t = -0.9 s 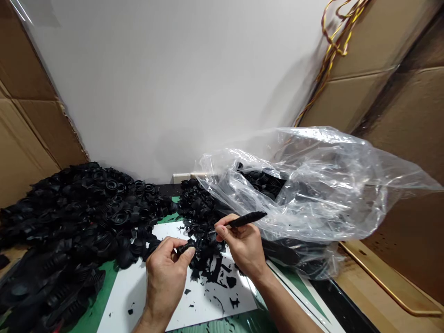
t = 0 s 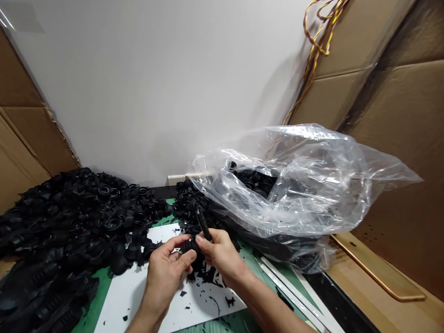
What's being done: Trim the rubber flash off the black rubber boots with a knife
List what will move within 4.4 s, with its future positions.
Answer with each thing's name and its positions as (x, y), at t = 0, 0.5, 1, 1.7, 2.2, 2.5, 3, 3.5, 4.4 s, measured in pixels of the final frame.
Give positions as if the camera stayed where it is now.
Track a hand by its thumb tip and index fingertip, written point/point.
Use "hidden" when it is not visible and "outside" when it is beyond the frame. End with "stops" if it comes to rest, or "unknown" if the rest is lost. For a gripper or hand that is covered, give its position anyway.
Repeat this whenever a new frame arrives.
black-handled trimming knife: (204, 227) (206, 227) (209, 225) (199, 246) (204, 234) (203, 236) (251, 181) (254, 174) (293, 213)
black ribbed rubber boot: (189, 246) (185, 245) (179, 249) (177, 253) (179, 252) (180, 243) hidden hidden hidden
left hand: (196, 248)/(191, 239) (179, 229)/(186, 251) (177, 232)/(185, 248) (173, 231)/(183, 254) (179, 234)/(181, 257) (173, 233)/(176, 247) (159, 243)/(159, 252) (209, 239)/(209, 236) (232, 208)/(250, 193)
right hand: (194, 237)/(202, 246) (192, 235)/(197, 243) (196, 234)/(199, 240) (183, 256)/(183, 259) (185, 248)/(194, 252) (187, 237)/(196, 242) (255, 185)/(253, 182) (254, 180)/(251, 179) (307, 231)/(274, 186)

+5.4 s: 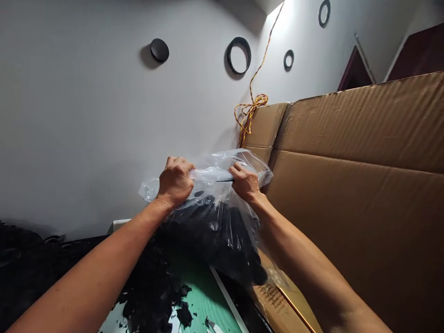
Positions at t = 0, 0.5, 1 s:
clear plastic bag of rubber parts: (212, 217) (224, 313) outside
left hand: (188, 174)/(197, 173) (193, 301)/(202, 291) outside/(197, 326)

